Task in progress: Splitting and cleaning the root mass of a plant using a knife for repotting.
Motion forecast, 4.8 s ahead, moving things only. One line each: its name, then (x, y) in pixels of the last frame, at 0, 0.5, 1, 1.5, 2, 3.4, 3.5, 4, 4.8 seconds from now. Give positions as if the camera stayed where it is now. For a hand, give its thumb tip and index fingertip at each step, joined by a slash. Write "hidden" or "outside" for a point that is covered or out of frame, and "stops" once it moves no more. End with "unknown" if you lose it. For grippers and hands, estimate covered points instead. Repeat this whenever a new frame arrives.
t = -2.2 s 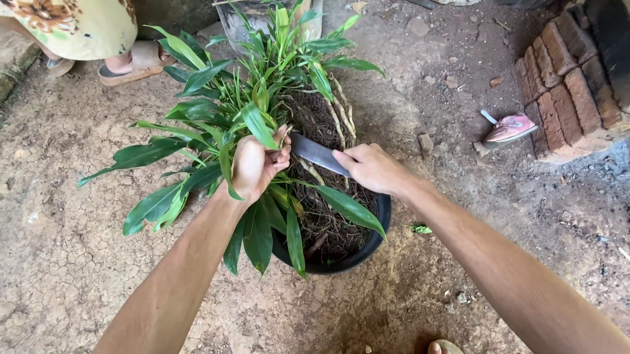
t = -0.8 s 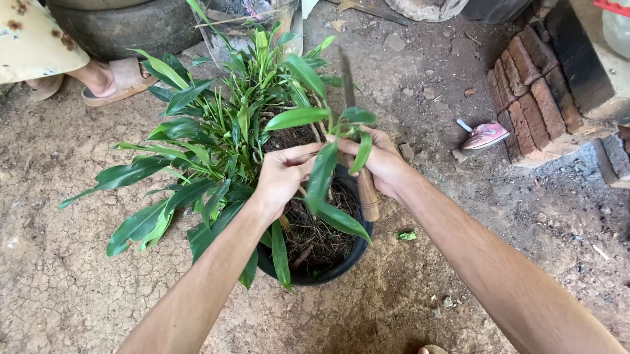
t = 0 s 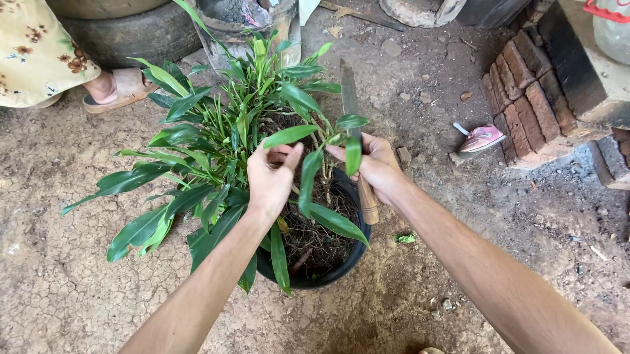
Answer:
knife with wooden handle: (356, 142) (351, 157) (353, 148) (348, 155) (356, 154) (347, 151) (355, 155) (363, 146) (449, 207)
small leafy plant cutting: (323, 141) (314, 155) (293, 150) (274, 150) (276, 148) (275, 142) (275, 142) (324, 138) (418, 186)
left hand: (300, 151)/(295, 143) (312, 162)/(311, 146) (301, 153)/(296, 145) (286, 144)/(292, 146) (288, 147)/(290, 148) (287, 151)/(285, 143) (286, 146)/(283, 139) (326, 149)/(323, 138) (394, 194)/(401, 189)
right hand: (334, 149)/(334, 146) (333, 166)/(327, 158) (327, 153)/(327, 158) (322, 166)/(322, 163) (332, 158)/(331, 160) (323, 157)/(322, 153) (331, 151)/(329, 151) (340, 157)/(334, 155) (427, 198)/(426, 204)

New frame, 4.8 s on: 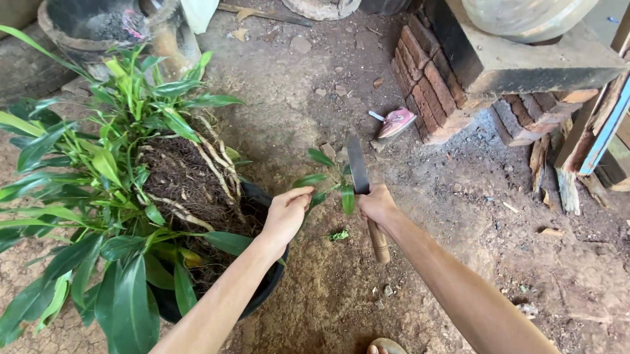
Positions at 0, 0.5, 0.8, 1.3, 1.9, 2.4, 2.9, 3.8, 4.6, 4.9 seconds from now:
knife with wooden handle: (365, 197) (323, 176) (236, 199) (170, 223) (140, 230) (263, 188) (299, 217) (306, 258) stops
large leafy plant with root mass: (123, 182) (123, 182) (123, 182) (123, 182) (123, 182) (123, 182) (130, 187) (127, 188) (244, 187) (236, 191)
black plastic pot: (217, 254) (217, 254) (217, 254) (217, 254) (217, 254) (217, 254) (217, 254) (217, 265) (153, 273) (163, 278)
small leafy plant cutting: (333, 182) (320, 205) stops
left hand: (306, 197)/(314, 190) (225, 171)/(237, 168) (141, 192)/(145, 189) (145, 197)/(122, 193) (113, 193)/(110, 194) (168, 192)/(162, 196) (223, 184)/(193, 161) (210, 195)/(139, 173) (219, 256)/(242, 188) (208, 255)/(223, 193)
right hand: (342, 193)/(344, 198) (305, 177)/(310, 176) (237, 194)/(247, 193) (195, 217)/(208, 204) (180, 228)/(199, 209) (259, 172)/(278, 181) (300, 190)/(303, 182) (278, 233)/(278, 223) (233, 286)/(229, 287) (234, 282)/(233, 287)

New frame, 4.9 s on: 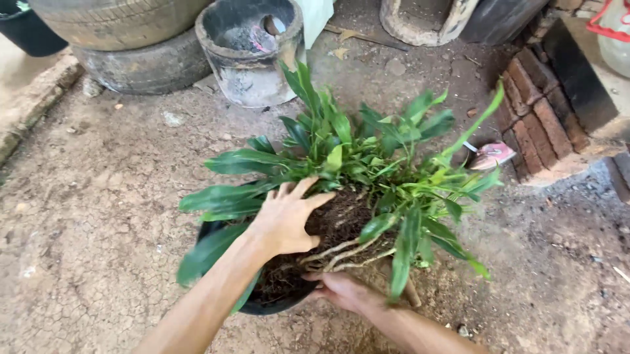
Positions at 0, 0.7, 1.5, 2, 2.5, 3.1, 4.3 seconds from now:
large leafy plant with root mass: (349, 192) (333, 185) (307, 161) (313, 164) (313, 162) (317, 165) (308, 166)
black plastic pot: (261, 254) (260, 244) (237, 222) (236, 232) stops
left hand: (313, 243)/(335, 192) (211, 254)/(212, 243) (196, 231)/(195, 234) (273, 190)/(256, 179) (326, 219)/(319, 193) (312, 220)/(305, 195) (347, 177)/(348, 187)
right hand: (312, 276)/(308, 280) (315, 270)/(312, 279) (292, 240)/(290, 244) (338, 243)/(345, 232) (372, 211)/(362, 203) (343, 238)/(338, 260) (373, 196)/(365, 205)

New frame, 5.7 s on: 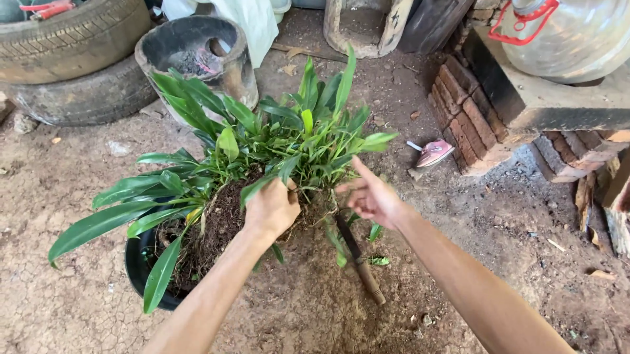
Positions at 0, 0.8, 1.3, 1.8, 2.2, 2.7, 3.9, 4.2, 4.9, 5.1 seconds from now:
knife with wooden handle: (357, 258) (356, 269) (392, 233) (387, 244) (338, 224) (361, 215) (355, 227) (353, 218) (355, 176) (350, 176)
left hand: (285, 206)/(288, 199) (278, 187)/(291, 197) (295, 197)/(289, 190) (282, 182)/(275, 179) (277, 175)/(266, 178) (286, 194)/(286, 194) (295, 186)/(296, 180) (336, 215)/(330, 175) (324, 207)/(322, 176) (310, 189)/(306, 160)
right hand: (351, 161)/(332, 191) (362, 315)/(352, 279) (387, 240)/(399, 250) (365, 252)/(360, 263) (345, 243)/(352, 236) (367, 229)/(368, 222) (357, 218)/(342, 244) (351, 218)/(337, 228) (335, 188)/(332, 191) (331, 188)/(334, 187)

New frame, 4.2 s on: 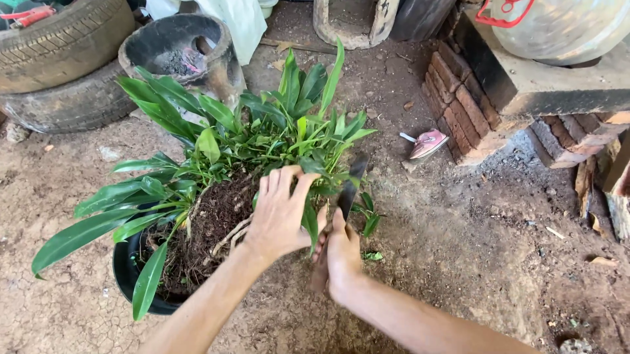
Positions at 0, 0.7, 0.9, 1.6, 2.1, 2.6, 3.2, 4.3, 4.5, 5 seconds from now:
knife with wooden handle: (339, 218) (341, 176) (337, 176) (341, 164) (324, 217) (379, 192) (362, 182) (361, 191) (363, 188) (360, 182)
left hand: (321, 217)/(312, 176) (312, 208)/(310, 177) (298, 191)/(293, 162) (301, 205)/(305, 192) (296, 176)/(296, 176) (292, 175)/(292, 178) (298, 174)/(289, 175) (282, 167)/(284, 176) (286, 169)/(288, 176) (291, 170)/(291, 172)
right hand: (340, 218)/(326, 230) (325, 188)/(322, 192) (322, 189)/(325, 187) (322, 174)/(322, 183) (320, 216)/(316, 235) (380, 187)/(392, 201) (363, 192)/(386, 184) (358, 206)/(377, 192) (358, 200)/(376, 185) (356, 194)/(382, 188)

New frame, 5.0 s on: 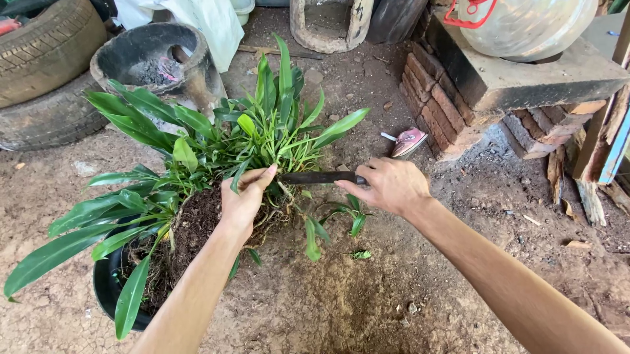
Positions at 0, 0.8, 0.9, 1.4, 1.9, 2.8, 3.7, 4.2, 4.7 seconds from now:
knife with wooden handle: (345, 178) (350, 172) (349, 178) (350, 179) (350, 168) (343, 173) (355, 174) (344, 201) (294, 188)
bushy plant division with long leaves: hidden hidden hidden hidden (287, 142) (282, 141) (278, 137) (234, 129) (219, 131)
left hand: (274, 169)/(275, 171) (270, 169)/(272, 173) (265, 166)/(269, 171) (284, 168)/(278, 170) (279, 169)/(276, 169) (277, 165)/(281, 169) (243, 154)/(253, 165) (215, 152)/(236, 154) (253, 195)/(250, 174)
right hand: (342, 190)/(366, 183) (343, 183)/(371, 174) (344, 188)/(372, 179) (340, 192)/(369, 183) (342, 179)/(369, 170) (336, 184)/(366, 177) (352, 183)/(375, 180) (335, 219)/(345, 224) (275, 202)/(273, 192)

